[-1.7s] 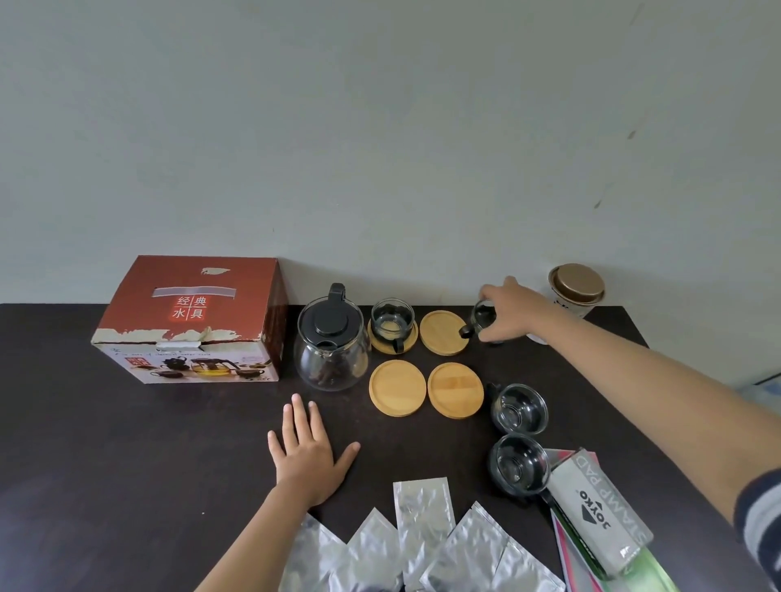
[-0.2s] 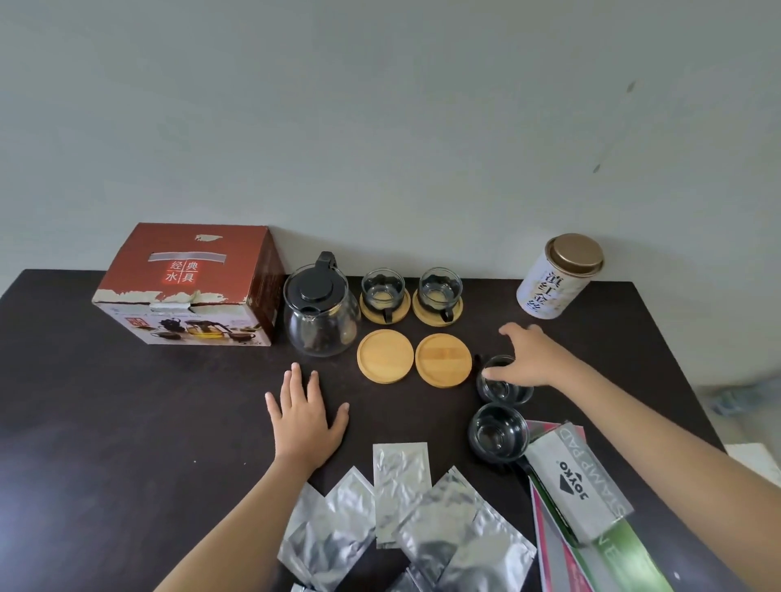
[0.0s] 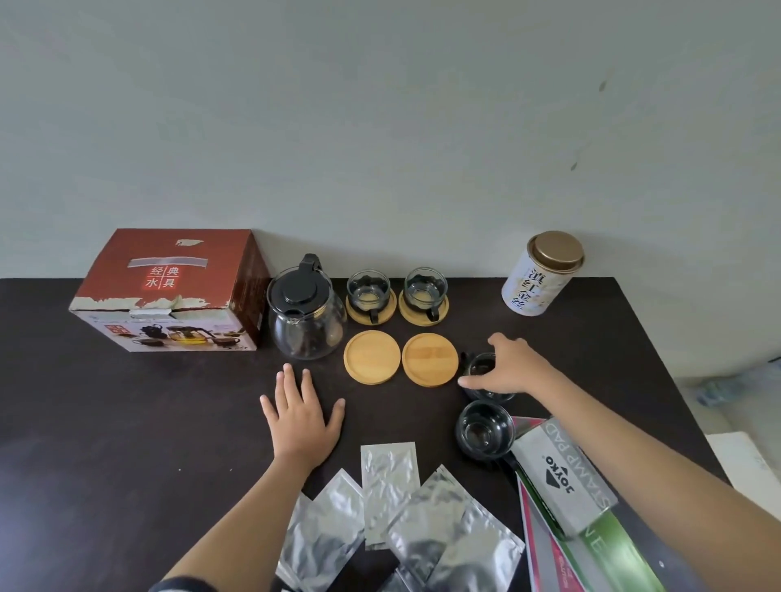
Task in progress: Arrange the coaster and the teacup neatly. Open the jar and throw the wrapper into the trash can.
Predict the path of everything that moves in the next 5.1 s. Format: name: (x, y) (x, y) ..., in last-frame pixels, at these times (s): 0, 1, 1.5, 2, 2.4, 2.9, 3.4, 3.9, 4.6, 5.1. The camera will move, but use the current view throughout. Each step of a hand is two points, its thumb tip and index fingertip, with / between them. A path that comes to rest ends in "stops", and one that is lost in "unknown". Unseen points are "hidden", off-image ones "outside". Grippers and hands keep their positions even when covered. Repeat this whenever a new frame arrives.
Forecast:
glass teacup with black handle: (489, 377) (369, 351) stops
glass teacup with black handle: (484, 431) (484, 431) (484, 431) (480, 431) (477, 423) (434, 350) (430, 348) stops
left hand: (341, 398)/(305, 372) (341, 398)/(305, 374) (341, 397)/(306, 371) (342, 397)/(305, 371) (341, 401)/(305, 374) (341, 400)/(305, 374) (341, 400)/(306, 374) (341, 399)/(306, 373) (342, 391)/(303, 365) (407, 353)/(381, 326)
right hand: (459, 383)/(492, 339) (394, 343)/(348, 341) (391, 348)/(342, 349) (458, 423)/(471, 371) (466, 454)/(471, 393) (412, 363)/(452, 336) (408, 356)/(450, 335) (412, 360)/(451, 335) (412, 363)/(466, 328) (467, 335)/(511, 314)

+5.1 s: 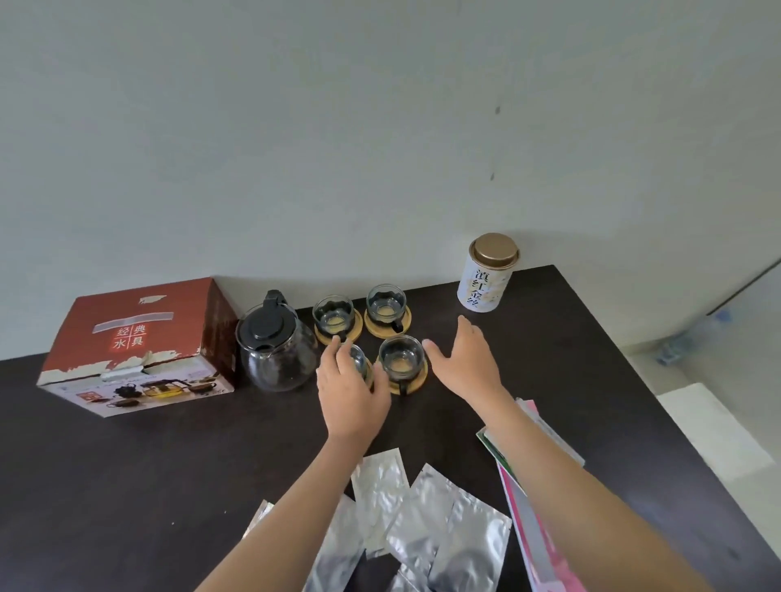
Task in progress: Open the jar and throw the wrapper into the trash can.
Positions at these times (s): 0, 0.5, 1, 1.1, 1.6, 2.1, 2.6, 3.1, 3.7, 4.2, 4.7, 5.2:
round gold jar lid: (494, 249) (497, 248) (488, 245) (488, 244) (519, 309) (479, 344) stops
white tea jar with Chinese lettering: (486, 280) (486, 279) (475, 281) (472, 281) (462, 279) stops
bunch of silver foil wrappers: (403, 525) (403, 525) (403, 525) (403, 525) (403, 525) (403, 525) (403, 525) (403, 525) (370, 505) (364, 527) (372, 524) (375, 521)
left hand: (376, 364)/(348, 344) (512, 288)/(455, 268) (500, 289)/(464, 269) (497, 289)/(461, 271) (479, 297)/(445, 277) (477, 298)/(444, 277) (481, 296)/(445, 278) (459, 325)/(438, 309) outside/(286, 537) outside/(303, 548) outside/(316, 539) (360, 589)/(298, 538)
right hand: (427, 338)/(463, 313) (500, 256)/(512, 249) (476, 253)/(494, 231) (476, 254)/(493, 229) (510, 319)/(535, 296) (466, 358)/(487, 332) (462, 357)/(489, 331) (474, 380)/(493, 350) (421, 568)/(450, 504) (401, 541)/(428, 482) (383, 548)/(392, 493) (409, 577)/(459, 531)

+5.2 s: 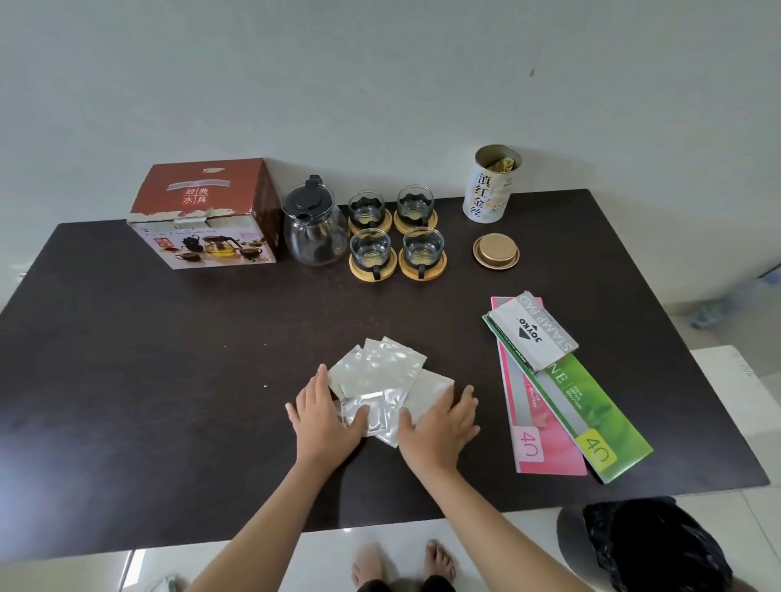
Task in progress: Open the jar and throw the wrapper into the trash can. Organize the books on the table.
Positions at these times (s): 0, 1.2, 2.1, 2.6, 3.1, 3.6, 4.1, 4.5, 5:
bunch of silver foil wrappers: (384, 388) (392, 384) (695, 480) (678, 552) (629, 545) (609, 544) stops
stack of green and pink booklets with stamp pad box: (555, 382) (555, 382) (555, 382) (555, 382) (555, 382) (555, 382) (555, 382) (555, 382) (533, 385)
left hand: (366, 407)/(320, 366) (383, 405)/(364, 385) (773, 525)/(741, 485) (741, 568)/(733, 537) (680, 560)/(651, 519) (730, 559)/(695, 519) (749, 502)/(723, 463) (546, 406)/(515, 383) (529, 392)/(515, 370)
right hand: (407, 408)/(454, 384) (399, 386)/(413, 382) outside (780, 591)/outside (689, 572)/(705, 587) (757, 579)/(770, 586) outside (606, 382)/(618, 352) (546, 381)/(580, 357)

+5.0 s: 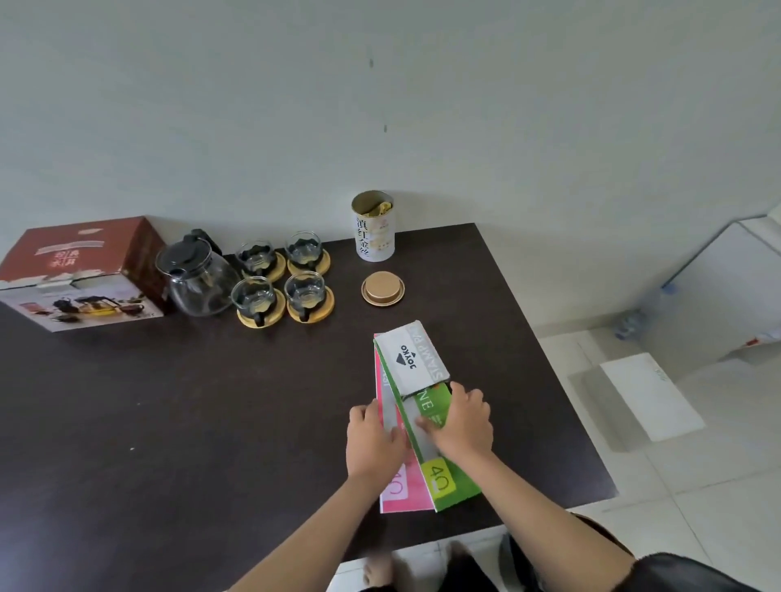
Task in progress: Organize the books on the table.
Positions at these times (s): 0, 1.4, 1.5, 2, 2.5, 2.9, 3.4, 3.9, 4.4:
stack of green and pink booklets with stamp pad box: (416, 417) (405, 416) (406, 415) (406, 416) (406, 416) (408, 412) (438, 366) (464, 289) (456, 273)
left hand: (396, 428)/(388, 406) (381, 365)/(364, 351) (385, 360)/(390, 349) (388, 361)/(364, 347) (378, 394)/(374, 396) (378, 384)/(381, 387) (411, 334)/(404, 336) (439, 266)/(440, 278) (430, 256)/(436, 256)
right hand: (415, 415)/(450, 387) (424, 354)/(436, 341) (420, 357)/(418, 346) (411, 363)/(419, 357) (413, 376)/(421, 387) (412, 373)/(416, 374) (445, 332)/(449, 324) (465, 258)/(465, 257) (459, 245)/(458, 248)

